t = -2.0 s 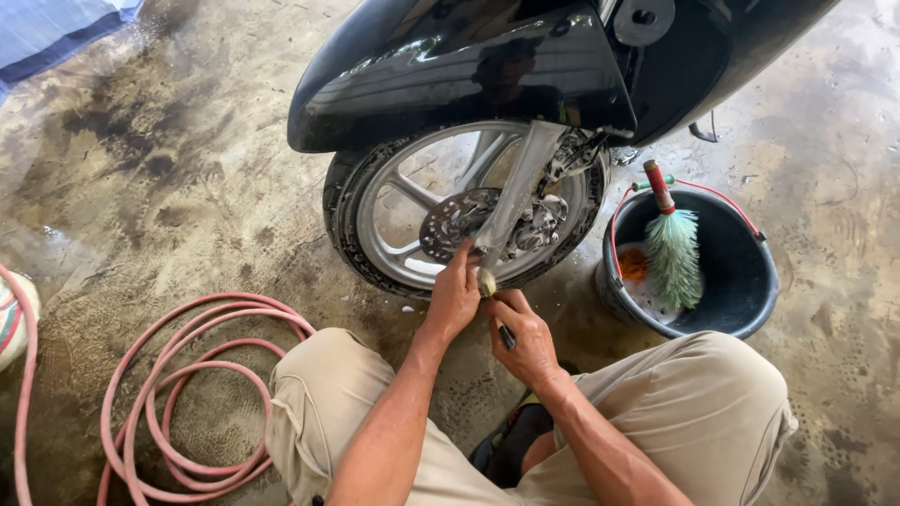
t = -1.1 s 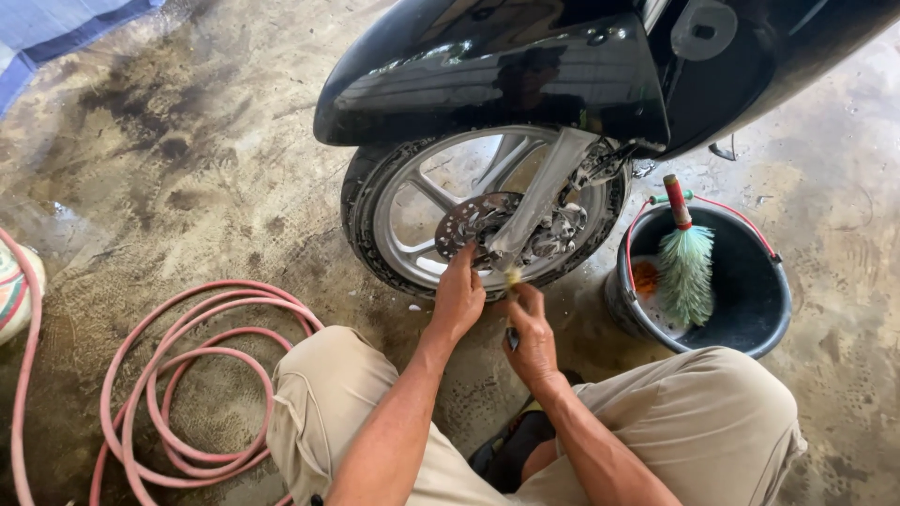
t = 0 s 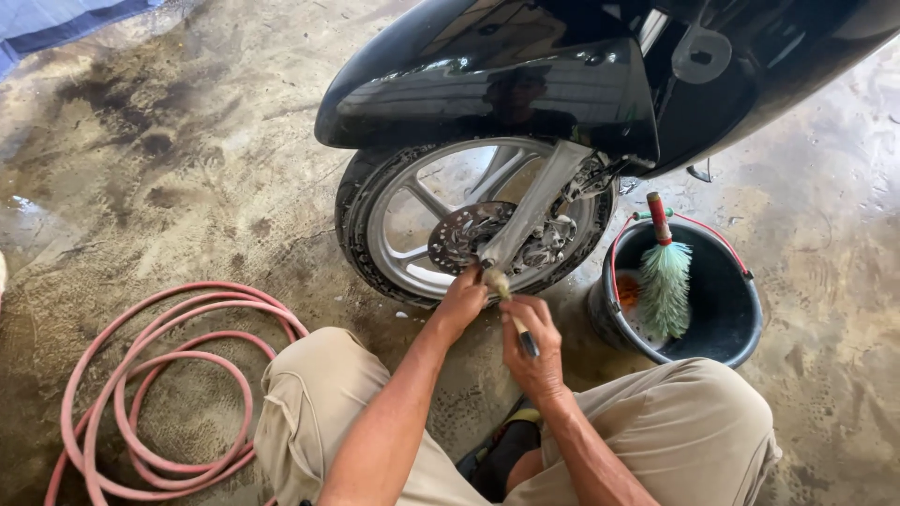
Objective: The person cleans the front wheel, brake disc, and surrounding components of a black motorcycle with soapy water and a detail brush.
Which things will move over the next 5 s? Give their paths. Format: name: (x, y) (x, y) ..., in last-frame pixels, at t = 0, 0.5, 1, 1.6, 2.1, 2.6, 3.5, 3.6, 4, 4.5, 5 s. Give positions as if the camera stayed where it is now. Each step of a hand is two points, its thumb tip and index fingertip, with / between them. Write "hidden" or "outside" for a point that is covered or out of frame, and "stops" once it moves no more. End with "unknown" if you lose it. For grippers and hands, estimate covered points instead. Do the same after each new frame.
small wooden detail brush with black-tipped handle: (513, 313) (536, 299) (518, 312) (521, 308) (519, 314) (499, 314) (524, 270) (496, 282) (515, 271) (530, 254) (574, 229)
left hand: (487, 284)/(483, 259) (487, 287)/(484, 265) (487, 288)/(481, 263) (489, 280)/(481, 264) (477, 280)/(482, 265) (485, 261)/(483, 255) (476, 253)/(473, 242) (461, 247)/(467, 239) (478, 253)/(484, 232) (497, 260)/(495, 234) (486, 264)/(492, 236)
right hand: (505, 313)/(500, 307) (527, 296)/(522, 297) (508, 310)/(502, 309) (514, 308)/(508, 304) (510, 312)/(503, 307) (494, 318)/(485, 313) (517, 274)/(503, 265) (495, 296)/(485, 283) (510, 277)/(495, 269) (524, 258)/(509, 249) (563, 226)/(548, 227)

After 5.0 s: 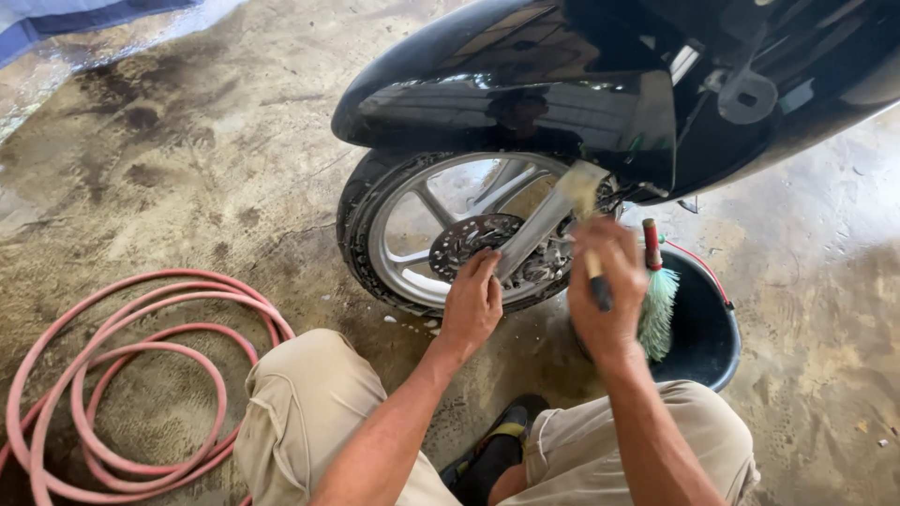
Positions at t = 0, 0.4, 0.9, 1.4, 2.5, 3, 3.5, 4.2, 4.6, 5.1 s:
small wooden detail brush with black-tipped handle: (591, 246) (609, 271) (624, 271) (654, 258) (563, 311) (569, 303) (574, 317) (564, 317) stops
left hand: (491, 275)/(498, 248) (488, 278)/(491, 253) (494, 288)/(498, 256) (502, 289)/(504, 252) (505, 279)/(509, 242) (490, 289)/(497, 249) (493, 288)/(496, 249) (514, 271)/(515, 231) (512, 266)/(511, 230) (497, 265)/(493, 234)
right hand: (580, 243)/(567, 242) (598, 262)/(590, 262) (612, 264)/(607, 265) (645, 248)/(641, 243) (552, 312)/(553, 308) (559, 302)/(557, 298) (567, 320)/(567, 312) (554, 322)/(554, 316) stops

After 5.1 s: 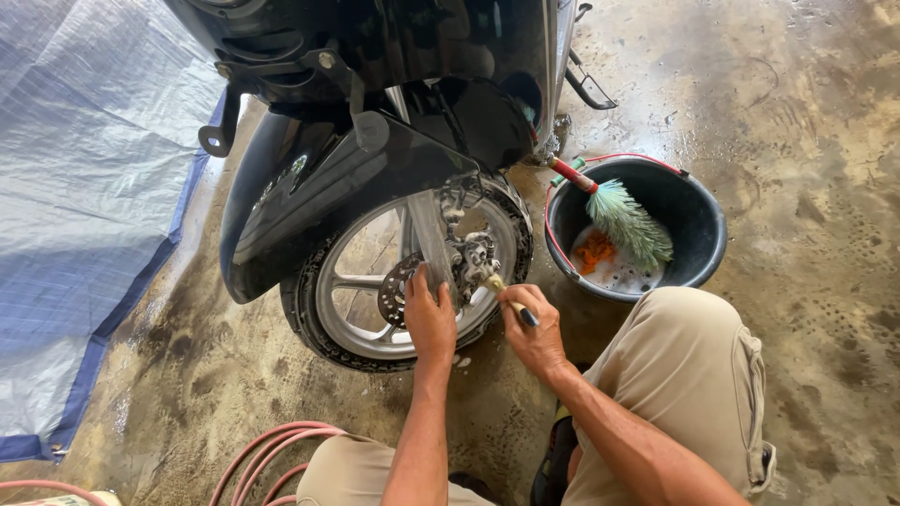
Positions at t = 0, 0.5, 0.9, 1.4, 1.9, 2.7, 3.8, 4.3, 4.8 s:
small wooden detail brush with black-tipped handle: (510, 299) (501, 308) (493, 301) (556, 263) (588, 237) (624, 274) (633, 262) (612, 227) (538, 208)
left hand: (447, 285)/(424, 264) (446, 292)/(425, 269) (447, 295)/(422, 267) (473, 290)/(429, 271) (564, 289)/(530, 249) (613, 322)/(614, 300) (614, 306)/(612, 291) (581, 292)/(582, 272) (475, 260)/(442, 227)
right hand: (504, 304)/(497, 302) (494, 308)/(486, 309) (487, 304)/(481, 304) (549, 271)/(540, 260) (578, 244)/(571, 230) (613, 285)/(623, 282) (623, 267)/(640, 286) (618, 220)/(617, 216) (545, 197)/(541, 193)

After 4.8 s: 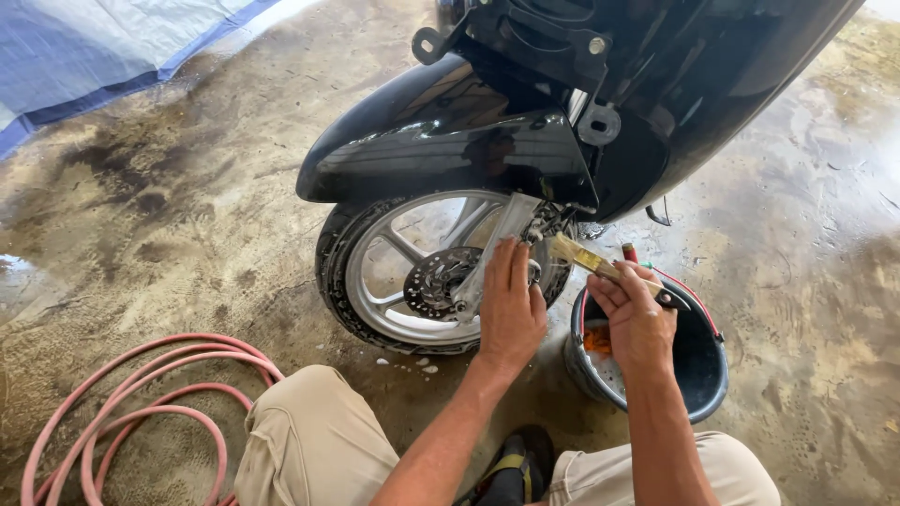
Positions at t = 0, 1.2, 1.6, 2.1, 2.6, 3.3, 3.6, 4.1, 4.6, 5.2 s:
small wooden detail brush with black-tipped handle: (616, 274) (512, 272) (510, 274) (476, 304) (473, 315) (509, 296) (512, 301) (505, 303) (493, 310) (504, 304)
left hand: (533, 286)/(525, 241) (457, 251)/(474, 235) (443, 253)/(462, 246) (457, 262)/(471, 253) (456, 266)/(467, 250) (451, 265)/(471, 258) (454, 266)/(474, 258) (456, 267)/(475, 259) (477, 298)/(475, 265) (486, 307)/(487, 270)
right hand: (629, 269)/(624, 263) (503, 275)/(499, 274) (501, 277)/(496, 274) (473, 307)/(460, 303) (470, 321)/(460, 318) (508, 296)/(505, 292) (503, 301)/(504, 297) (497, 300)/(492, 290) (481, 312)/(478, 296) (495, 299)/(494, 282)

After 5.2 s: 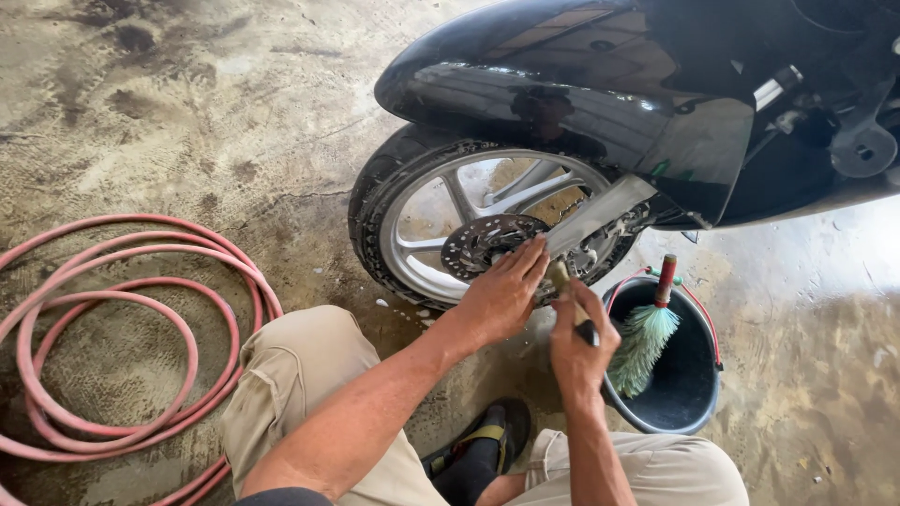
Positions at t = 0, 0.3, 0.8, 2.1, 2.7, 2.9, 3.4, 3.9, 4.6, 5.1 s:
small wooden detail brush with black-tipped handle: (574, 304) (574, 302) (567, 309) (614, 304) (597, 320) (596, 318) (606, 312) (627, 294) (603, 298) (603, 322)
right hand: (564, 294)/(569, 276) (567, 298)/(569, 278) (554, 304)/(556, 288) (600, 305)/(610, 291) (598, 324)/(596, 312) (589, 312)/(595, 297) (596, 311)/(599, 296) (614, 286)/(619, 270) (595, 296)/(601, 283) (591, 321)/(596, 305)

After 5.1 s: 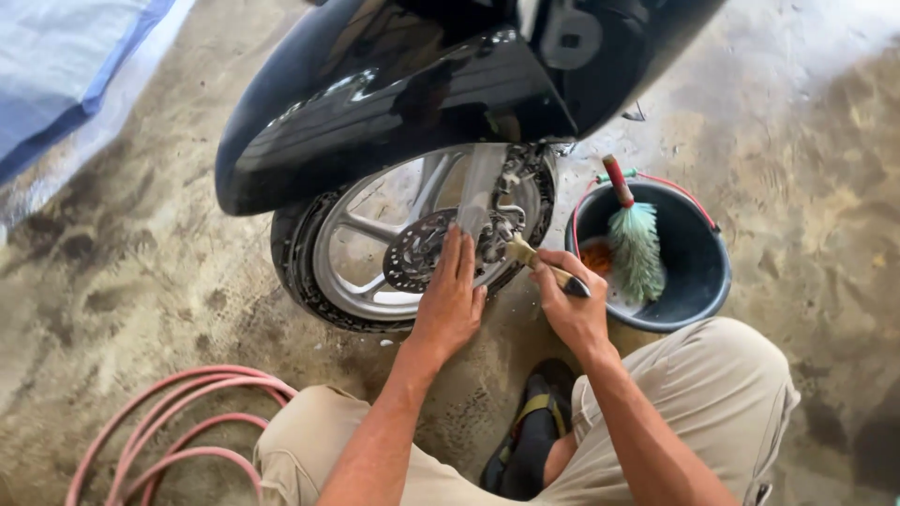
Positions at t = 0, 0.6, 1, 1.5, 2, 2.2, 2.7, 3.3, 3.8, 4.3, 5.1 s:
small wooden detail brush with black-tipped handle: (547, 266) (542, 282) (513, 291) (512, 300) (516, 293) (492, 306) (516, 288) (518, 292) (533, 273) (544, 247) (531, 223)
left hand: (481, 284)/(470, 234) (467, 291)/(462, 242) (453, 296)/(453, 251) (450, 297)/(450, 254) (451, 300)/(451, 256) (451, 300)/(451, 254) (449, 300)/(447, 255) (454, 301)/(450, 256) (453, 300)/(447, 253) (455, 301)/(449, 254) (475, 291)/(476, 242)
right hand: (536, 271)/(532, 254) (533, 284)/(530, 271) (507, 296)/(507, 285) (502, 305)/(501, 291) (507, 296)/(508, 278) (487, 310)/(486, 295) (516, 283)/(510, 272) (528, 291)/(521, 282) (538, 269)/(531, 263) (549, 238)/(538, 233) (525, 216)/(516, 223)

